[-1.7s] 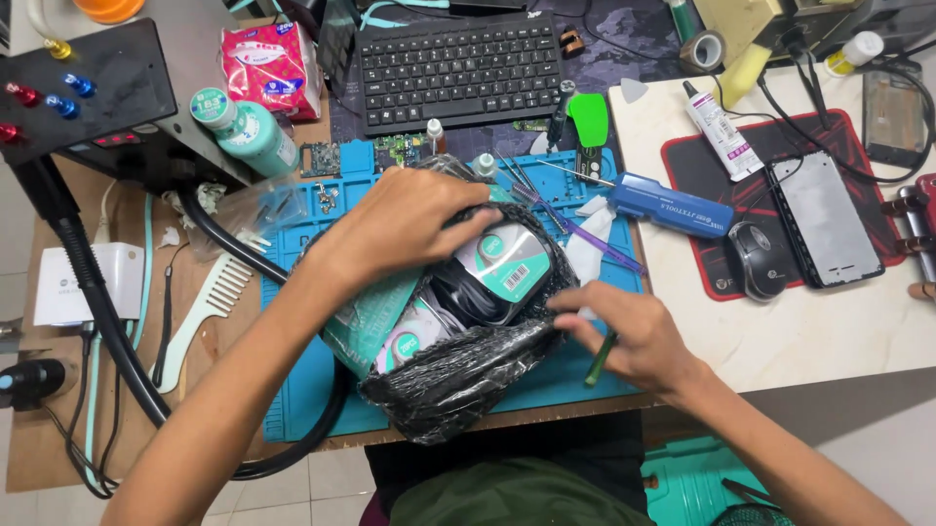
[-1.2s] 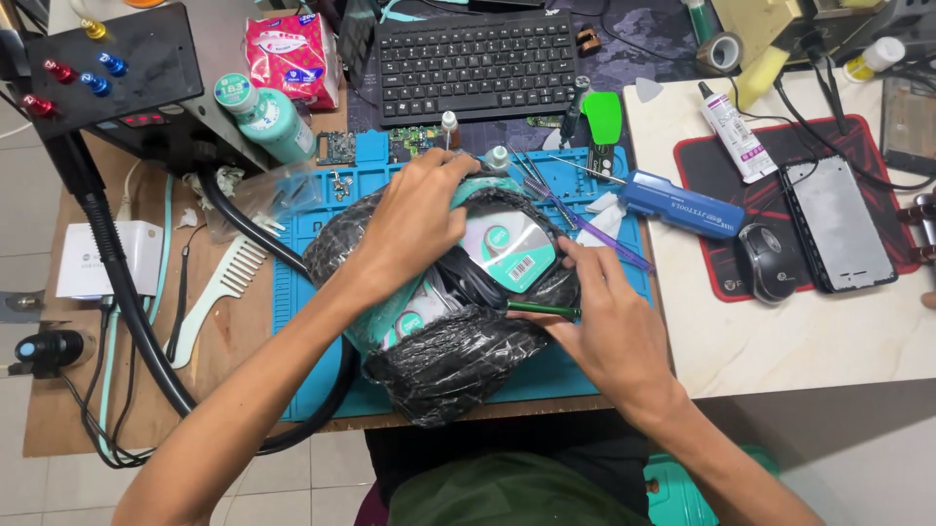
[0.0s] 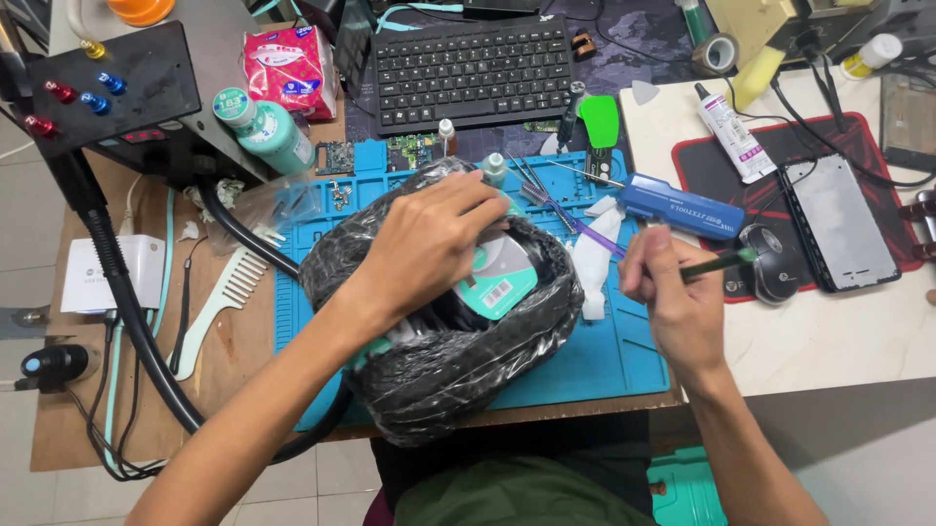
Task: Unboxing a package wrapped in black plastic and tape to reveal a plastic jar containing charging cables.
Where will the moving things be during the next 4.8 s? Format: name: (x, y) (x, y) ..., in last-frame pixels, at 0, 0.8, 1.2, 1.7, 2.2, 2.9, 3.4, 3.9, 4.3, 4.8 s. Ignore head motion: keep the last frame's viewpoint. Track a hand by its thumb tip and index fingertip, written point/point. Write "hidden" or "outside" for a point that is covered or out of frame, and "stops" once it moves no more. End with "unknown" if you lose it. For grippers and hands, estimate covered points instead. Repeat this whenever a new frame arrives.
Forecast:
black plastic package with teal tape: (439, 314) (452, 320) (435, 326) (423, 324) (433, 324) (434, 323) (439, 316) (442, 300) (443, 295) (431, 302)
clear jar of charging cables: (490, 281) (490, 281) (490, 281) (490, 281) (490, 281) (490, 281) (516, 311) (521, 305) (560, 296) (617, 304)
green craft knife: (714, 264) (584, 274) (566, 300) (564, 307) (571, 293) (574, 328) (523, 320) (523, 318) (614, 299) (744, 341)
left hand: (470, 214)/(507, 210) (547, 271)/(538, 245) (520, 291)/(519, 263) (477, 209)/(493, 231) (493, 182)/(499, 201) (526, 186)/(512, 212) (506, 189)/(499, 193) (535, 407)/(520, 380) (530, 383)/(513, 353) (559, 382)/(539, 314)
right hand: (660, 222)/(624, 287) (575, 287)/(577, 305) (546, 303)/(558, 318) (529, 280)/(538, 310) (533, 291)/(544, 304) (558, 334)/(562, 305) (478, 354)/(557, 268) (477, 341)/(565, 254) (554, 360)/(623, 249) (677, 385)/(669, 257)

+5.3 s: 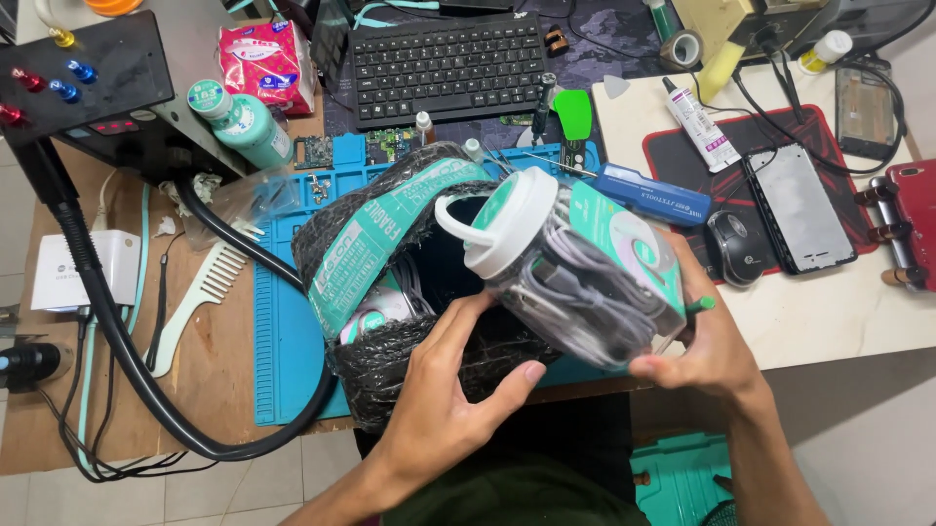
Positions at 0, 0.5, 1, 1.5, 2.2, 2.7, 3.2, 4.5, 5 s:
clear jar of charging cables: (578, 270) (561, 258) (534, 266) (530, 265) (551, 253) (642, 235) (673, 250) outside outside
green craft knife: (696, 307) (675, 310) (652, 313) (612, 281) (631, 249) (673, 248) (684, 269) outside outside
left hand: (536, 363)/(511, 290) (563, 328)/(515, 207) (517, 281)/(499, 185) (517, 277)/(512, 201) (512, 237)/(492, 211) (581, 234)/(540, 80) (599, 289)/(605, 157) outside outside
right hand: (633, 363)/(630, 230) (545, 367)/(636, 265) (608, 341)/(601, 239) (584, 306)/(576, 202) (601, 292)/(576, 207) (649, 284)/(640, 193) (642, 317)/(660, 208) (695, 21)/outside outside

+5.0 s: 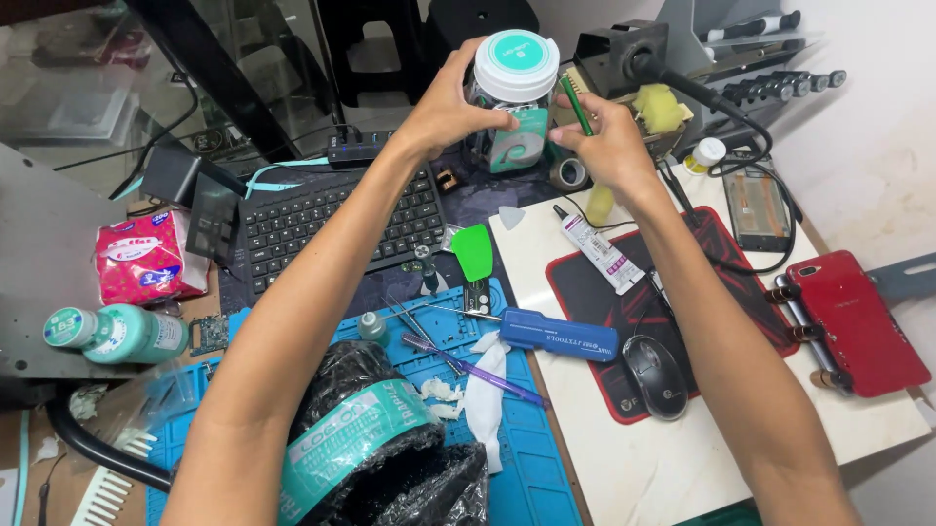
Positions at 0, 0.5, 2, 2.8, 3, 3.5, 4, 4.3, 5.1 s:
black plastic package with teal tape: (373, 446) (373, 446) (389, 415) (416, 424) (414, 433) (412, 447) (410, 454) (410, 457) (398, 468)
clear jar of charging cables: (512, 105) (515, 107) (215, 487) stops
clear jar of charging cables: hidden hidden outside outside outside (354, 525) (410, 470) (418, 462) (426, 456)
green craft knife: (576, 107) (581, 107) (321, 456) (330, 511) (343, 511) (395, 492) (467, 428) (473, 418) (479, 404)
left hand: (515, 126)/(505, 41) (517, 127)/(506, 42) (235, 423)/(237, 438) (235, 368)/(274, 371) (225, 370)/(263, 362) (210, 390)/(249, 376) (225, 408)/(244, 449) (240, 411)/(249, 459) (249, 415)/(257, 461)
right hand: (554, 135)/(552, 99) (564, 125)/(556, 102) (314, 481)/(351, 449) outside/(297, 470) outside/(312, 469) outside/(366, 455) (458, 496)/(423, 409) (463, 472)/(425, 395) (470, 449)/(434, 385)

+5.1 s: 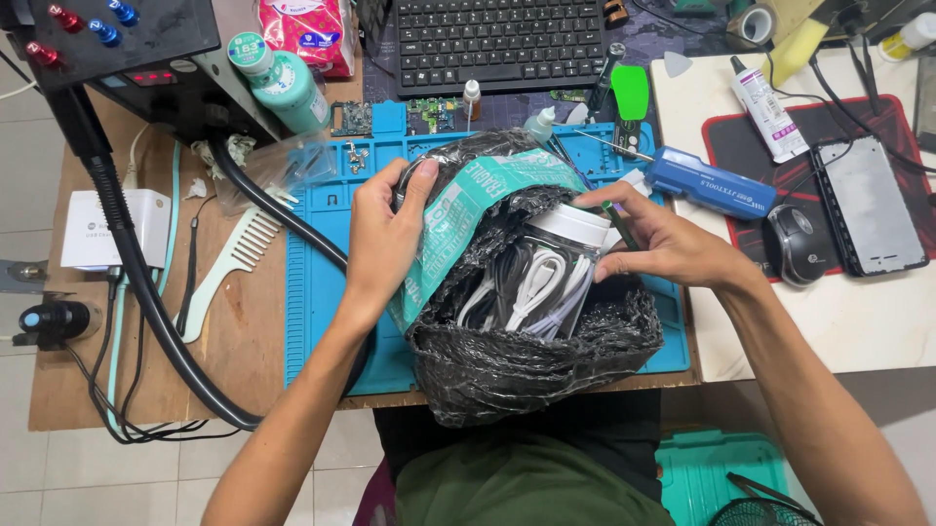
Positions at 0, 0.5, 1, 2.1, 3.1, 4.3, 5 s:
black plastic package with teal tape: (515, 281) (517, 284) (502, 282) (372, 329) stops
clear jar of charging cables: (544, 275) (545, 283) (537, 288) (645, 295) outside (715, 2) (704, 7)
green craft knife: (620, 228) (623, 230) (613, 253) (764, 214) hidden (822, 34) (813, 27)
left hand: (432, 163)/(427, 212) (434, 166)/(432, 213) (427, 165)/(426, 212) (615, 373)/(712, 182) (741, 26)/outside (693, 45)/outside (689, 15)/outside
right hand: (598, 270)/(576, 204) (602, 277)/(590, 213) (551, 341)/(570, 214) (706, 332)/(713, 203) (712, 121)/(695, 107) (796, 49)/outside (781, 46)/outside

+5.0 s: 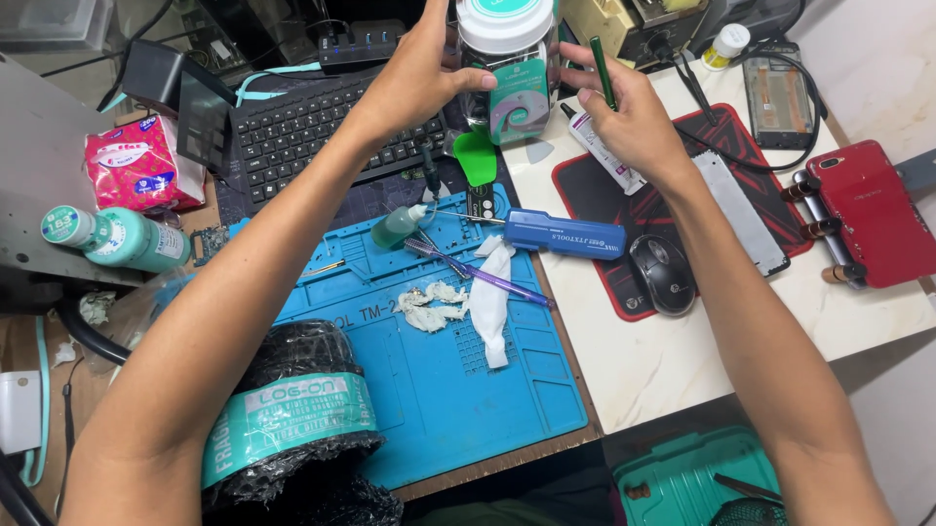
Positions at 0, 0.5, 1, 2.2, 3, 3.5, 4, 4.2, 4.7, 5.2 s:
black plastic package with teal tape: (292, 424) (292, 424) (316, 437) (379, 448) (491, 451) (631, 461) (676, 429) (693, 436) (786, 461) (784, 448)
clear jar of charging cables: (509, 70) (507, 93) stops
green craft knife: (604, 73) (504, 287) (361, 412) (476, 403) (551, 387) (681, 378) (786, 348) (819, 346) outside outside
left hand: (496, 81)/outside (444, 29)/(440, 23) (397, 50)/(393, 39) (337, 385)/(355, 329) (470, 392)/(459, 356) (583, 456)/(589, 346) (651, 440)/(652, 301) (658, 421)/(660, 302) (763, 403)/(727, 328) (749, 391)/(716, 332)
right hand: (584, 94)/(557, 45) (465, 302)/(455, 280) (328, 473)/(371, 401) (429, 453)/(446, 374) (514, 423)/(486, 336) (665, 398)/(610, 373) (765, 362)/(707, 326) (835, 372)/(751, 315) (893, 355)/(870, 289) outside

